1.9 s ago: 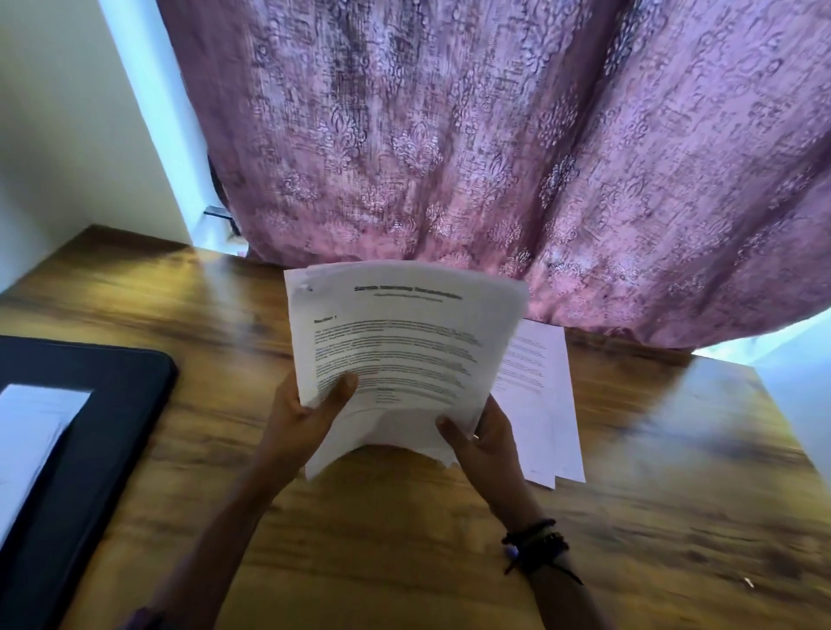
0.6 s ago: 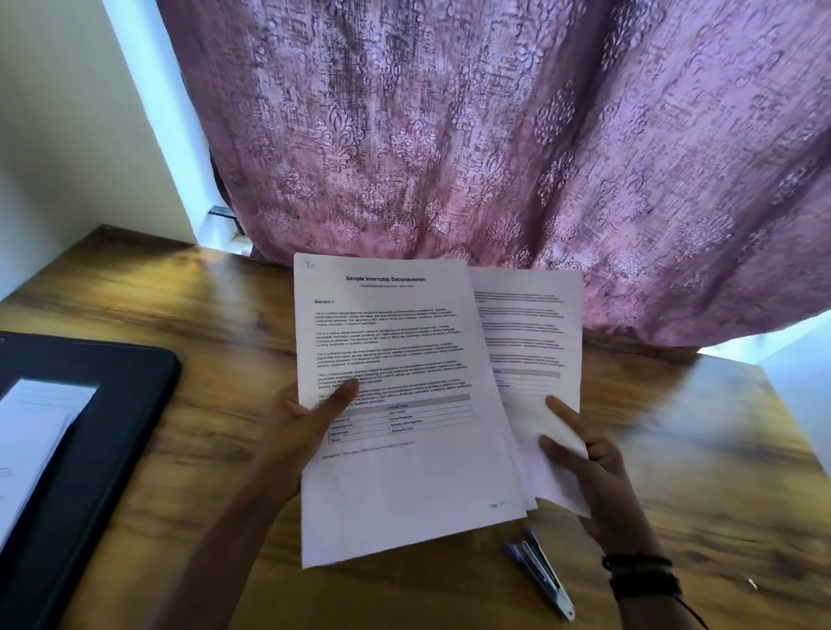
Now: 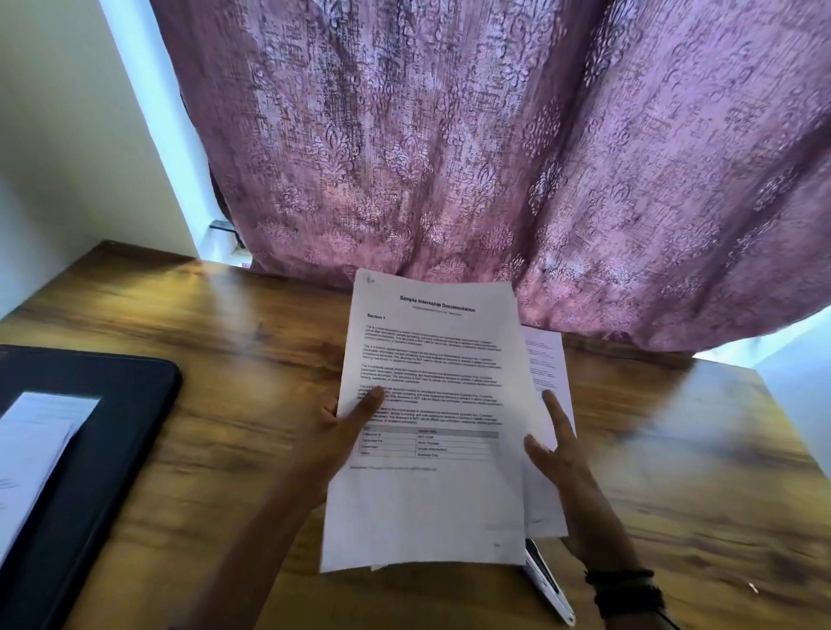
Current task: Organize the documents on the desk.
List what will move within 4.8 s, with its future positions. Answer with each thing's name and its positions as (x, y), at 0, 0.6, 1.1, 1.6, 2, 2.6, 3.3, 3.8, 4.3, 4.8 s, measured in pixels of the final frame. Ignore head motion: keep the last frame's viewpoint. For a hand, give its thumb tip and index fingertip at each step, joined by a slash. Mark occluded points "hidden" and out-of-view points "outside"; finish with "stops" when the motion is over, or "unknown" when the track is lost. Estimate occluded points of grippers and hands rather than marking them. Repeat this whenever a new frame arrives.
stack of printed internship documents: (431, 422) (402, 400) (449, 390) (428, 402) (465, 373) (450, 401) (431, 414) (425, 441) (397, 416) (399, 439)
loose printed sheet: (548, 370) (548, 370) (548, 370) (548, 370) (548, 370) (548, 370) (523, 385) (506, 409) (435, 535) hidden
left hand: (385, 391)/(386, 391) (358, 388)/(359, 387) (298, 351)/(320, 342) (342, 403)/(343, 390) (400, 380)/(396, 370) (398, 393)/(400, 380) (380, 408)/(382, 402) (376, 420)/(382, 419) (351, 406)/(346, 394) (347, 429)/(341, 421)
right hand: (522, 446)/(524, 399) (505, 453)/(489, 436) (532, 436)/(535, 394) (495, 423)/(501, 401) (492, 431)/(492, 407) (557, 425)/(589, 449) (511, 450)/(515, 425) unknown

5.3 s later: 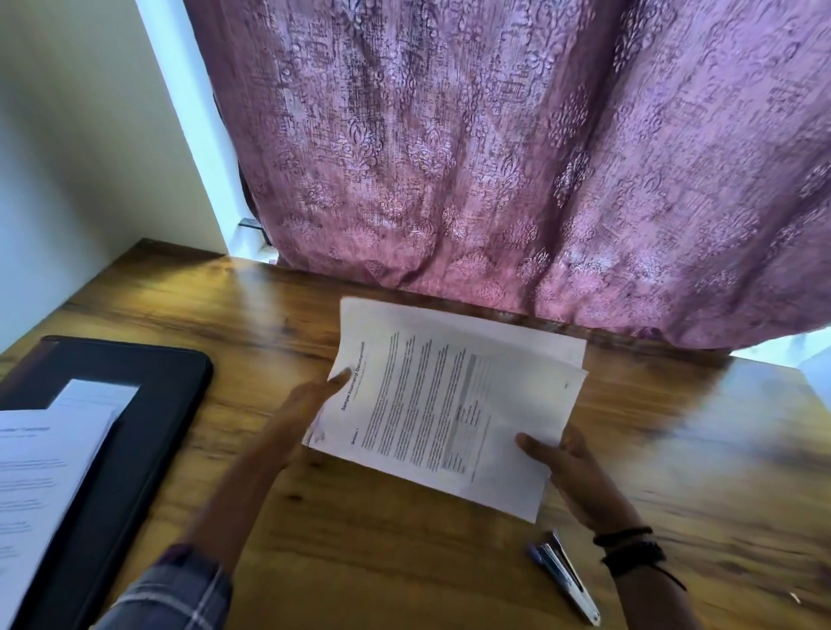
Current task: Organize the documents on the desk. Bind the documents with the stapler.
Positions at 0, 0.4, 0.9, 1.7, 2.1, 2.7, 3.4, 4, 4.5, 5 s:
stack of printed internship documents: (444, 407) (454, 384) (455, 382) (456, 370) (456, 380) (457, 417) (454, 419) (448, 418) (454, 427) (447, 424)
small metal and blue stapler: (565, 577) (565, 577) (565, 577) (565, 577) (565, 577) (565, 577) (565, 577) (531, 550) (411, 547) (400, 534)
left hand: (356, 374)/(360, 384) (365, 372)/(371, 369) (375, 382)/(378, 371) (369, 381)/(372, 363) (370, 389)/(363, 376) (359, 463)/(359, 453) (370, 473)/(345, 473) (369, 480)/(338, 483) (384, 492)/(348, 491) (384, 488)/(350, 488)
right hand: (517, 435)/(514, 413) (538, 420)/(540, 386) (520, 426)/(530, 399) (532, 443)/(526, 434) (540, 447)/(544, 425) (553, 461)/(554, 437) (537, 503)/(571, 490) (512, 544)/(517, 528) (407, 487)/(387, 520) (406, 483)/(376, 509)

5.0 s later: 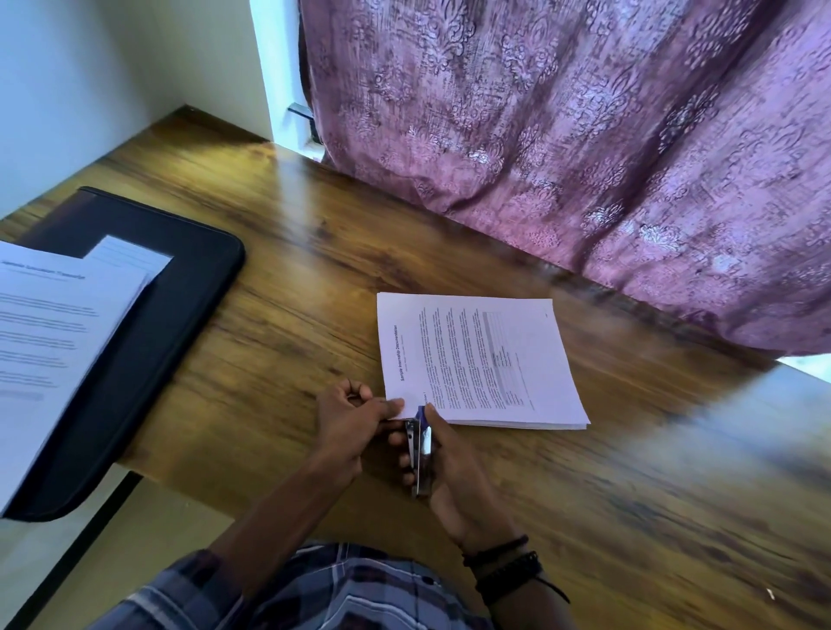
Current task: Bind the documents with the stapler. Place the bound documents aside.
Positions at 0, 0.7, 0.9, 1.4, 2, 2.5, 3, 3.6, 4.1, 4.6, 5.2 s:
stack of printed internship documents: (475, 360) (470, 351) (470, 352) (470, 351) (461, 346) (470, 347) (424, 288) (413, 316) (253, 396) (16, 389) outside
small metal and blue stapler: (419, 449) (418, 450) (419, 444) (421, 432) (421, 442) (447, 450) (537, 428) stops
pile of printed transcript documents: (49, 344) (49, 344) (49, 344) (49, 344) (49, 344) (49, 344) (49, 344) (49, 344) (49, 344) (49, 344) outside
left hand: (400, 406)/(368, 398) (399, 402)/(374, 399) (402, 402)/(378, 401) (414, 407)/(388, 397) (431, 387)/(424, 395) (411, 385)/(407, 382) (371, 222)/(380, 224) (361, 209)/(373, 222) (130, 391)/(126, 367) outside outside
right hand: (424, 406)/(389, 423) (419, 406)/(391, 434) (420, 401)/(393, 419) (419, 391)/(412, 378) (424, 399)/(415, 384) (453, 411)/(434, 439) (526, 419)/(532, 415) (453, 385)/(466, 351) (331, 438)/(314, 412) (88, 417)/(80, 402) (8, 386)/(52, 369)

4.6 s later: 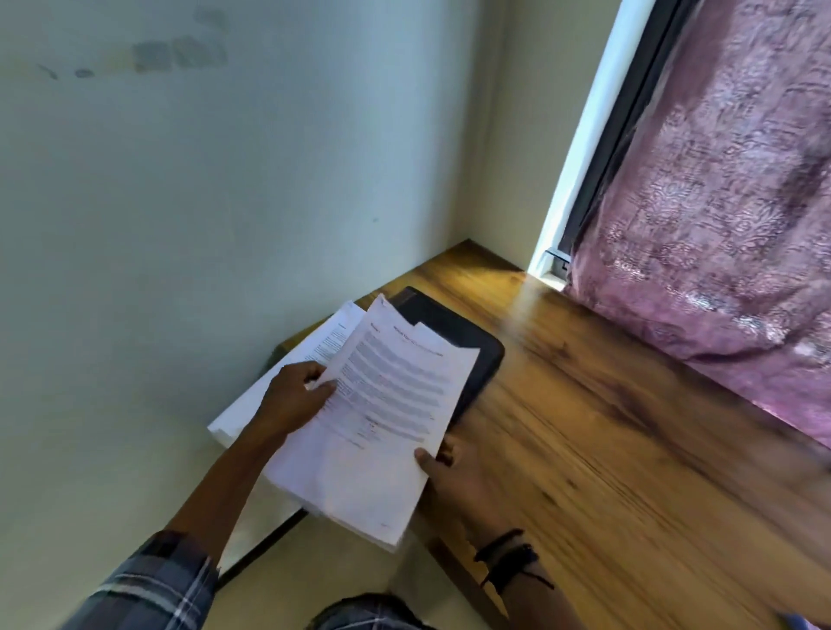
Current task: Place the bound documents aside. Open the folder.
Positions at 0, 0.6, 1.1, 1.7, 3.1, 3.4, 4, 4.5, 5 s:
stack of printed internship documents: (377, 416) (349, 410) (543, 397) (732, 525) outside outside stops
small metal and blue stapler: (799, 622) (799, 622) (799, 622) (799, 622) (758, 607) (735, 580) (550, 445) (355, 316) (354, 317)
pile of printed transcript documents: (286, 370) (305, 424) (496, 330) (603, 451) outside outside stops
black zippered folder: (448, 338) (448, 338) (448, 338) (448, 338) (448, 338) (448, 338) (448, 338) (448, 338) (388, 371)
left hand: (335, 383)/(332, 379) (332, 349)/(332, 348) (483, 354)/(492, 361) (687, 521)/(693, 486) outside/(799, 597) (746, 605)/(749, 556) (560, 468)/(557, 416) (355, 325)/(351, 305) (353, 317)/(348, 316)
right hand: (417, 452)/(412, 439) (373, 412)/(386, 407) (557, 435)/(569, 402) (788, 618)/outside outside outside (580, 538)/(609, 492) (437, 439)/(464, 414) (437, 419)/(457, 412)

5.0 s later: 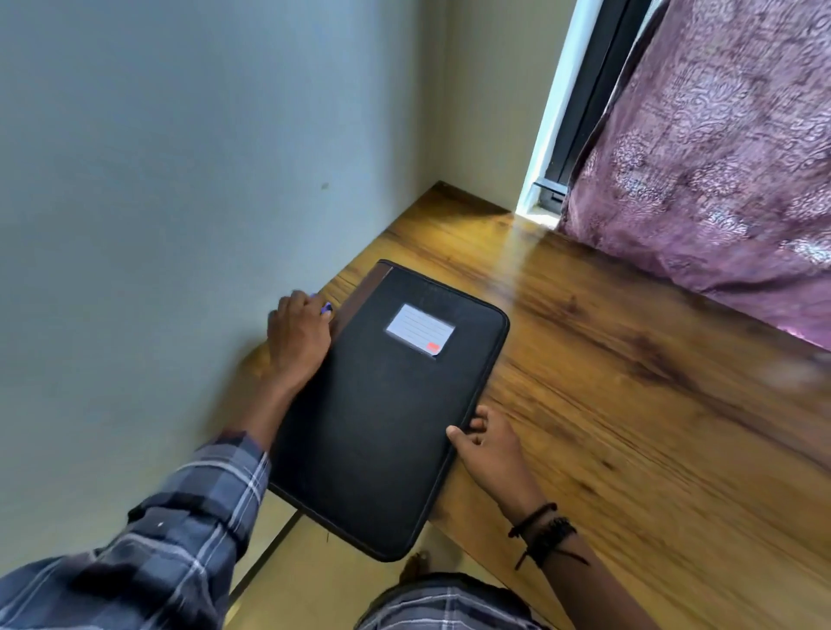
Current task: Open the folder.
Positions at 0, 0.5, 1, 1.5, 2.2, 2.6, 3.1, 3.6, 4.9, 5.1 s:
black zippered folder: (387, 405) (463, 399) (694, 496) (698, 518) (669, 509) (692, 493) (705, 494) (690, 495) (696, 530) (697, 535)
left hand: (324, 316)/(317, 314) (417, 318)/(400, 339) (615, 409)/(615, 407) (639, 450)/(620, 407) (650, 416)/(634, 388) (656, 343)/(643, 321) (701, 359)/(660, 346) (684, 333)/(636, 336) outside/(776, 474) outside/(801, 527)
right hand: (450, 427)/(469, 407) (557, 428)/(569, 407) (827, 550)/(825, 521) outside (746, 421)/(772, 380) (683, 332)/(700, 359) (685, 348)/(706, 346) (781, 374)/(793, 392) outside outside/(815, 600)

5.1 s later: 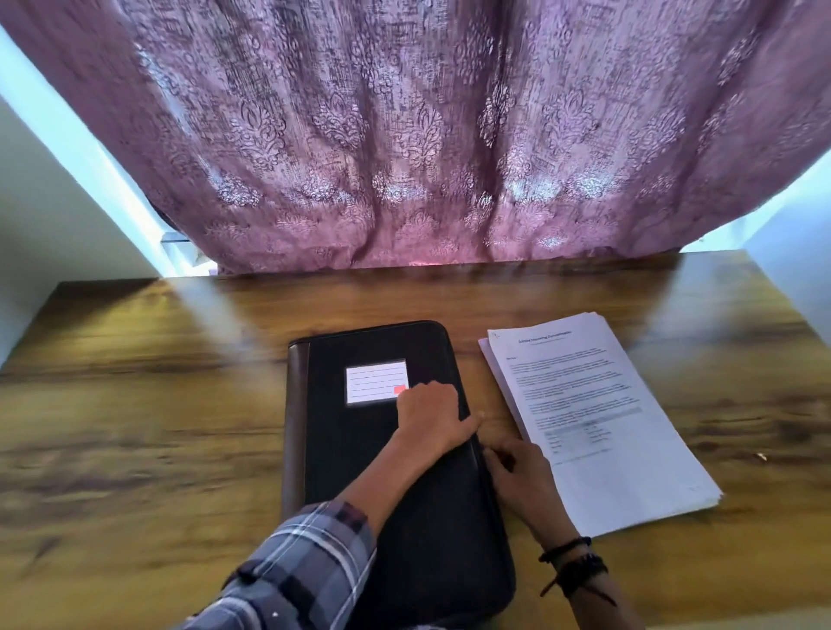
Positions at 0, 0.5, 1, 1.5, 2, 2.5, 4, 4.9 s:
black zippered folder: (392, 474) (382, 450) (379, 465) (372, 447) (360, 433) (341, 432) (398, 418) (297, 440)
left hand: (479, 408)/(445, 416) (445, 375)/(446, 378) (489, 526)/(446, 511) (460, 566)/(449, 530) (478, 529)/(449, 560) (446, 533)/(420, 552) (357, 555)/(303, 496) (215, 503)/(129, 502)
right hand: (486, 454)/(474, 461) (498, 475)/(493, 482) (498, 495)/(503, 516) (476, 475)/(481, 492) (446, 460)/(462, 484) (409, 460)/(426, 482) (457, 429)/(472, 444) (366, 458)/(374, 408)

